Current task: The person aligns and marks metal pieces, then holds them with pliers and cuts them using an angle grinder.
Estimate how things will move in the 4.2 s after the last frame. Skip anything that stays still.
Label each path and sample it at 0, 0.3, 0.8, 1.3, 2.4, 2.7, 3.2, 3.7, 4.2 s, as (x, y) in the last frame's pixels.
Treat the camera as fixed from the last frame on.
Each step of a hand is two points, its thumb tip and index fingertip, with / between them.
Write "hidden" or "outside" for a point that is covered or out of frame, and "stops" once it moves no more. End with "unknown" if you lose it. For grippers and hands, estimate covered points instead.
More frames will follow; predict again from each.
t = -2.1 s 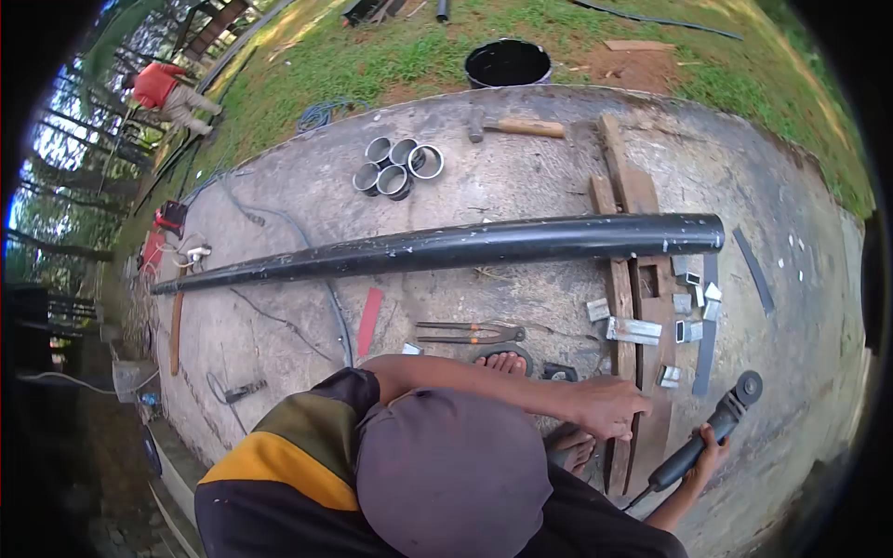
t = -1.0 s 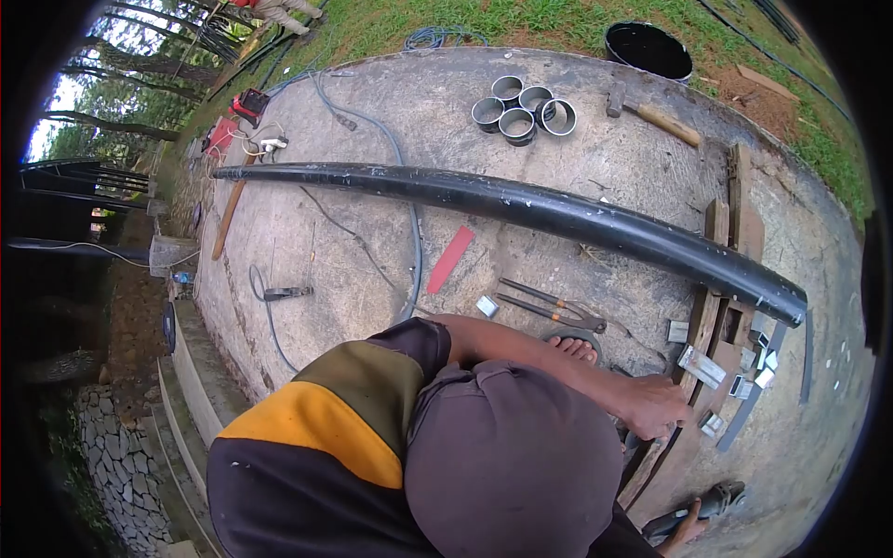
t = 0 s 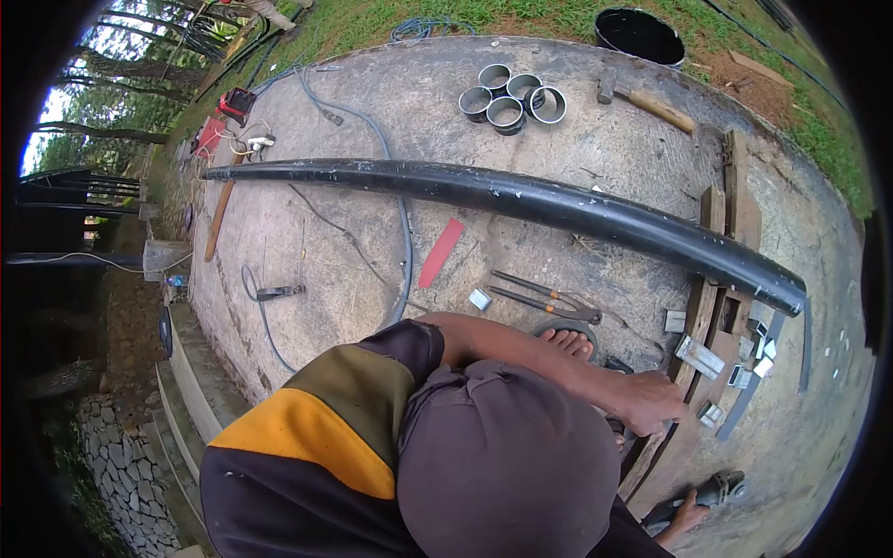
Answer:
short galvanized metal piece: (675, 321) (675, 321) (675, 321) (675, 321) (675, 321) (675, 321) (688, 327) (716, 370) (716, 370)
left hand: (654, 434)/(665, 418) (659, 435)/(677, 422) (686, 430)/(713, 421) (719, 415)/(754, 417) (641, 319)/(661, 294) (662, 339)/(685, 310) (683, 340)/(706, 317) (710, 380)/(739, 364) (710, 381)/(737, 363)

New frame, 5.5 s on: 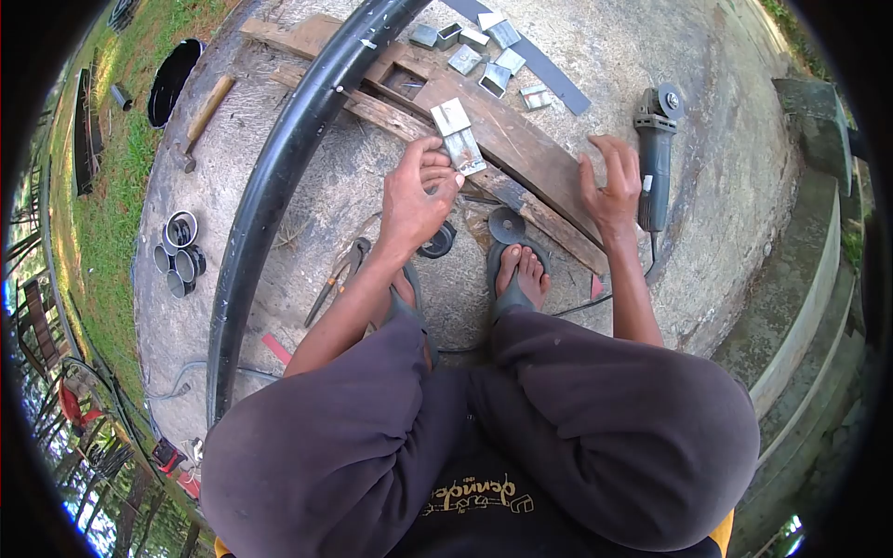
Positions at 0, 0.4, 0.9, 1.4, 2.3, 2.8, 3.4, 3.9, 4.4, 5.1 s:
long galvanized metal piece: (462, 145) (461, 145) (462, 145) (463, 145) (459, 142) (454, 140) (461, 143) (461, 144) (460, 144) (453, 124)
short galvanized metal piece: (449, 117) (449, 116) (450, 115) (453, 116) (452, 116) (454, 117) (452, 116) (453, 116) (453, 117) (428, 117)
thin dark marking stick: (481, 199) (475, 199) (466, 193) (449, 224) (471, 155) (452, 142) (480, 134) (493, 127) (474, 131) (444, 238)
left hand: (460, 176)/(439, 141) (443, 119)/(426, 65) (454, 126)/(448, 64) (454, 130)/(455, 64) (449, 117)/(461, 64) (447, 113)/(462, 57) (447, 114)/(464, 60) (448, 113)/(464, 60) (447, 113)/(464, 60) (427, 129)/(438, 80)
right hand: (585, 155)/(593, 139) (483, 235)/(471, 207) (475, 219)/(473, 199) (460, 241)/(451, 229) (478, 163)/(481, 152) (461, 157)/(465, 149) (488, 144)/(494, 141) (496, 139)/(503, 137) (483, 143)/(489, 139) (454, 246)/(453, 236)

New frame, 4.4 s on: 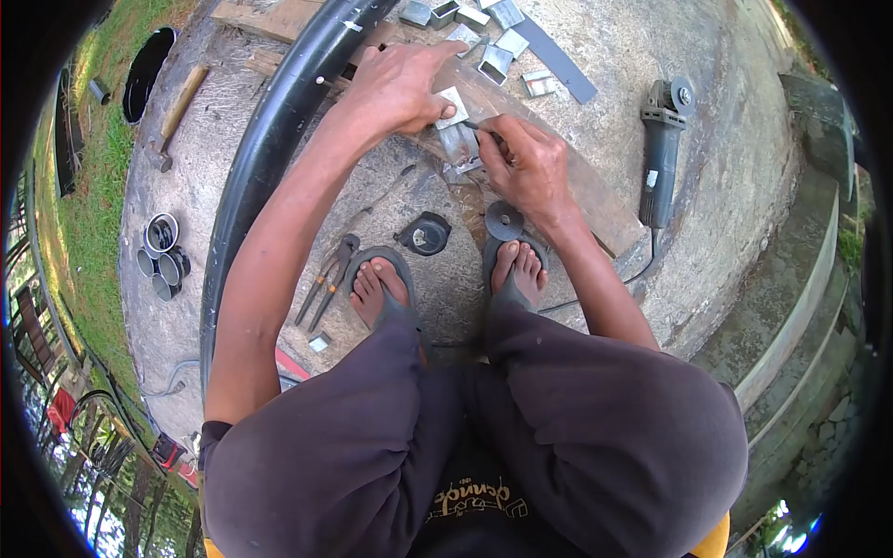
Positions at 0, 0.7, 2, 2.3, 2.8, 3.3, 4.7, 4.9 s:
angle grinder: (661, 149) (661, 149) (659, 147) (568, 154) (559, 169) (584, 178) (583, 163) (601, 161)
short galvanized metal piece: (449, 107) (421, 112) (352, 181) stops
thin dark marking stick: (474, 127) (437, 237) (456, 265) stops
left hand: (443, 103)/(462, 43) (421, 123)/(434, 68) (494, 204)/(481, 150) (574, 284)/(561, 228) (556, 290)/(556, 251) (560, 290)/(562, 258) (466, 150)/(433, 113) (389, 215)/(356, 193)
right hand: (483, 139)/(491, 134) (449, 246)/(448, 235) (645, 154)/(673, 145) (536, 189)/(578, 137) (580, 163)/(542, 150) (648, 176)/(561, 163) (561, 180)/(579, 137) (583, 182)/(598, 154)

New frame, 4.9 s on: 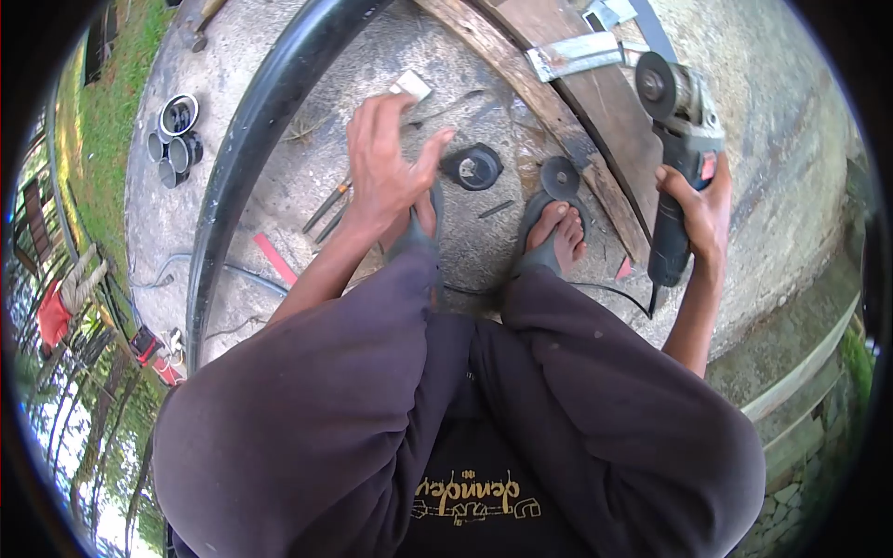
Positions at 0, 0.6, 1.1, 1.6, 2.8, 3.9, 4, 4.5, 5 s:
angle grinder: (684, 156) (693, 180) (685, 191) (684, 184) (680, 180) (661, 136) (660, 136) (658, 135) (653, 136)
orange-banded pliers: (336, 199) (343, 192) (437, 123) (458, 105) (464, 106) (457, 96) stops
long galvanized metal piece: (575, 56) (575, 56) (575, 56) (595, 67) (599, 63) (577, 54) stops
left hand: (445, 134)/(415, 101) (341, 210)/(342, 189) (437, 141)/(433, 132) (456, 123)/(442, 120) (457, 123)/(460, 118) (467, 104)/(460, 96) stops
right hand: (661, 170)/(680, 148) (672, 182)/(692, 164) (665, 192)/(688, 174) (660, 188)/(682, 174) (656, 188)/(680, 165) (643, 153)/(667, 96) unknown

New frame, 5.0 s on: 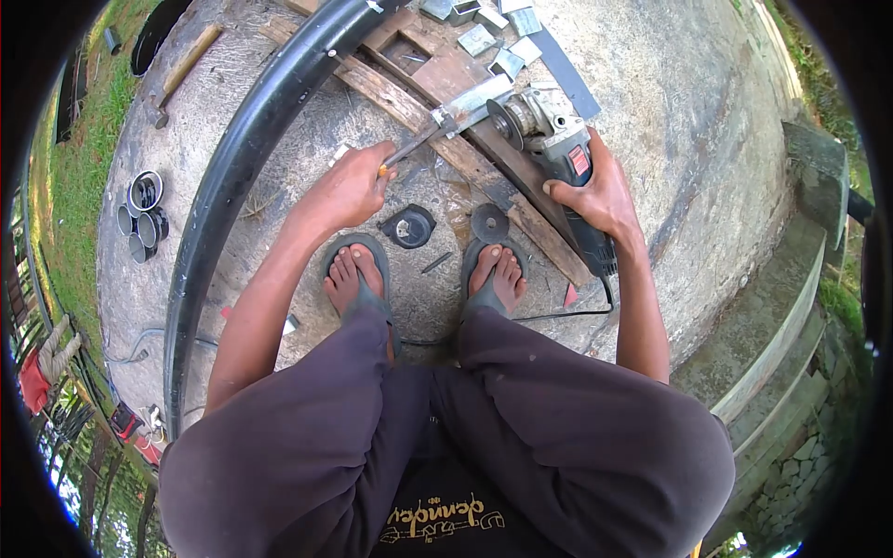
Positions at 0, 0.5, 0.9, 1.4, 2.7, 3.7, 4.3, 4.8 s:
left hand: (391, 172)/(386, 166) (388, 174)/(386, 165) (388, 175)/(386, 163) (387, 178)/(390, 160) (375, 183)/(387, 160) (378, 185)/(389, 160) (369, 180)/(369, 159) (378, 177)/(375, 167)

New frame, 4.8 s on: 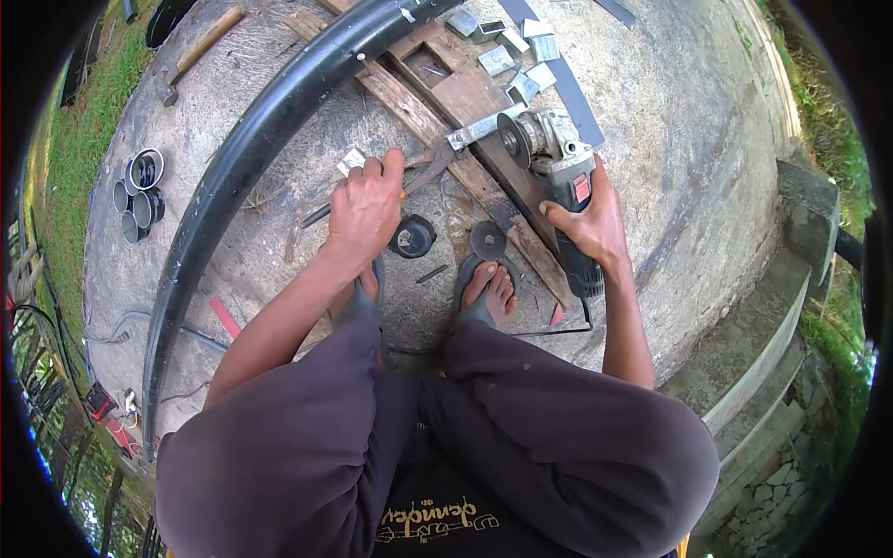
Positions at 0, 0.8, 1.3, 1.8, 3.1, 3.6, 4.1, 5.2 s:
angle grinder: (568, 188) (567, 187) (578, 197) (577, 189) (572, 182) (573, 180) (589, 191) (579, 185)
orange-banded pliers: (399, 187) (397, 185) (401, 186) (402, 186) (406, 187) (405, 186) (405, 189) (387, 169)
left hand: (386, 185)/(385, 175) (391, 189)/(385, 177) (393, 191)/(388, 178) (394, 190)/(388, 177) (397, 197)/(389, 178) (397, 192)/(390, 181) (404, 204)/(392, 186) (419, 169)/(400, 200)
right hand: (548, 205)/(574, 152) (548, 202)/(584, 148) (562, 215)/(590, 157) (562, 211)/(589, 154) (558, 203)/(585, 147) (557, 200)/(583, 142) (570, 208)/(591, 155) (567, 212)/(589, 157)

